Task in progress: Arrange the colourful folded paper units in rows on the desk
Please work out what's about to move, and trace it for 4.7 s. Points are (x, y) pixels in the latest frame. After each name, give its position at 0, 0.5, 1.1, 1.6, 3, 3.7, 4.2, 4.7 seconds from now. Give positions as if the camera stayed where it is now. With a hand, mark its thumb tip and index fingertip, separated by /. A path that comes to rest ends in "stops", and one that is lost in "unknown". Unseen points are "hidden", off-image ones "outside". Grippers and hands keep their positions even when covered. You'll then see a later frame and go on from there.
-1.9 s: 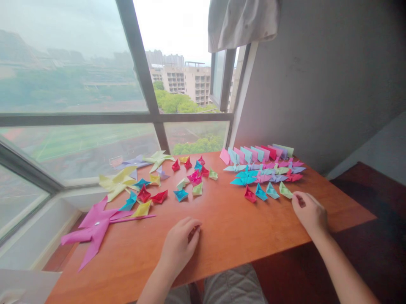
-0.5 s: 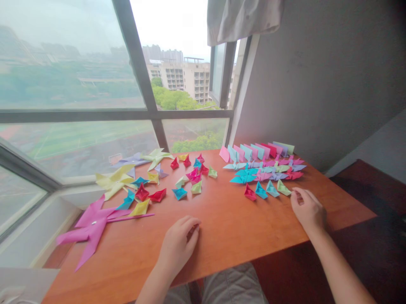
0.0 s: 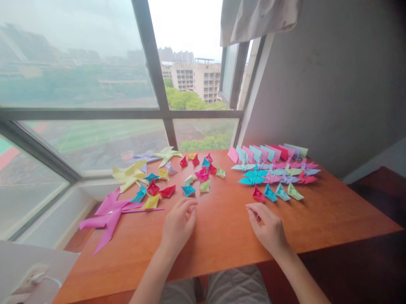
blue paper boat: (188, 191) (189, 191) (196, 201) (216, 227) (305, 189) stops
left hand: (193, 209)/(199, 206) (182, 195)/(187, 187) (186, 205)/(190, 205) (202, 230)/(210, 229) (203, 227)/(207, 224) (203, 227)/(208, 224) (193, 225)/(200, 220) (142, 209)/(144, 204)
right hand: (252, 213)/(246, 209) (241, 218)/(233, 217) (241, 217)/(234, 216) (233, 226)/(227, 222) (316, 197)/(314, 194) (316, 197)/(314, 194) (280, 198)/(277, 194) (236, 215)/(232, 217)

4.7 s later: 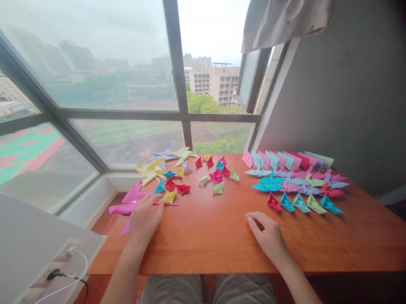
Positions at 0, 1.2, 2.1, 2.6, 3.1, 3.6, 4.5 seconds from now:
yellow paper boat: (169, 197) (230, 228) (359, 203) (345, 205) (343, 204) (341, 201) (344, 204)
left hand: (162, 201)/(163, 197) (220, 226)/(226, 230) (211, 222)/(215, 222) stops
right hand: (249, 218)/(245, 221) (242, 229)/(239, 230) (377, 217)/(377, 213) (360, 217)/(357, 213) (358, 216)/(356, 212) (340, 212)/(338, 208) (353, 214)/(355, 210)

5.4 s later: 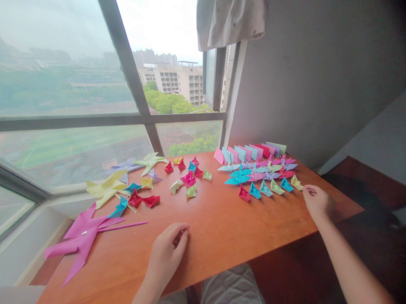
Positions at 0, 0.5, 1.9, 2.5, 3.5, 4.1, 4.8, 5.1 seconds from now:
left hand: (186, 233)/(190, 232) (186, 233)/(189, 233) (186, 232)/(190, 232) (186, 232)/(190, 232) (186, 233)/(190, 231) (186, 233)/(189, 231) (144, 202)/(146, 197) (144, 206)/(150, 201)
right hand: (305, 189)/(304, 189) (305, 189)/(305, 184) (306, 191)/(305, 188) (304, 189)/(302, 185) (304, 189)/(302, 186) (305, 189)/(305, 182) (232, 217)/(226, 213) (234, 214)/(229, 211)

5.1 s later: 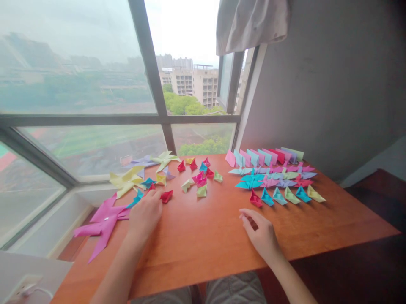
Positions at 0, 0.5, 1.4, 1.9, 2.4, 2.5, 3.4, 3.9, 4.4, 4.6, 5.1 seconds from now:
red paper boat: (166, 197) (170, 198) (213, 237) (327, 186) (326, 192) stops
pale green paper boat: (202, 192) (202, 192) (202, 192) (202, 192) (202, 192) (202, 192) (202, 192) (202, 192) (202, 192) (201, 192) (214, 214)
left hand: (158, 200)/(163, 196) (163, 203)/(167, 200) (199, 236)/(207, 233) (202, 236)/(207, 234) (201, 236)/(205, 234) (201, 235)/(205, 234) (201, 235)/(205, 233) (196, 220)/(200, 217) (197, 197)/(200, 193) (195, 198)/(197, 201) (202, 215)/(208, 217)
right hand: (244, 218)/(239, 214) (245, 217)/(240, 214) (225, 235)/(221, 240) (341, 197)/(339, 194) (337, 199)/(335, 198) (336, 199)/(335, 198) (342, 198)/(341, 194) (261, 208)/(255, 204) (237, 223)/(227, 217) (238, 221)/(228, 216) (237, 220)/(230, 213)

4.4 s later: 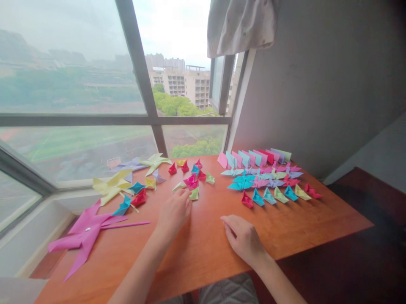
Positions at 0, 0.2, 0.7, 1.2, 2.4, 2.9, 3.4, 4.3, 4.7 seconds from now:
pale green paper boat: (194, 194) (194, 195) (207, 217) (216, 226) (325, 186) (321, 187) (318, 187) stops
left hand: (189, 201)/(192, 196) (187, 202)/(189, 205) (194, 219)/(200, 221) (204, 228)/(211, 230) (193, 227)/(199, 225) stops
right hand: (229, 225)/(220, 220) (230, 224)/(221, 219) (229, 223)/(222, 216) (227, 228)/(220, 222) (334, 190)/(335, 189) unknown

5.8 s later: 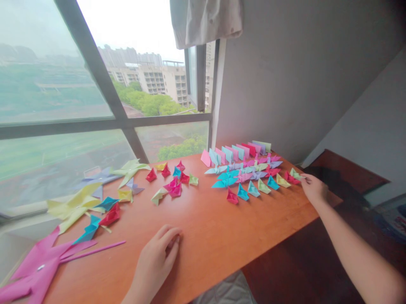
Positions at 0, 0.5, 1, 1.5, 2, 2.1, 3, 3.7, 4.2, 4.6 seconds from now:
pale green paper boat: (159, 196) (159, 196) (159, 196) (159, 196) (159, 196) (159, 196) (160, 197) (198, 240) (196, 240) (199, 228)
left hand: (177, 239)/(183, 236) (177, 240)/(182, 237) (177, 239)/(182, 236) (177, 240)/(183, 236) (177, 238)/(183, 235) (173, 233)/(179, 227) (154, 200)/(154, 202) (193, 237)/(199, 232) (191, 245)/(195, 240) (186, 243)/(193, 238)
right hand: (302, 179)/(300, 176) (302, 180)/(301, 176) (303, 180)/(302, 176) (304, 180)/(302, 176) (289, 181)/(289, 173) (263, 192)/(260, 184) (216, 224)/(209, 219) (205, 244)/(198, 240) (206, 242)/(200, 237) (211, 235)/(207, 233)

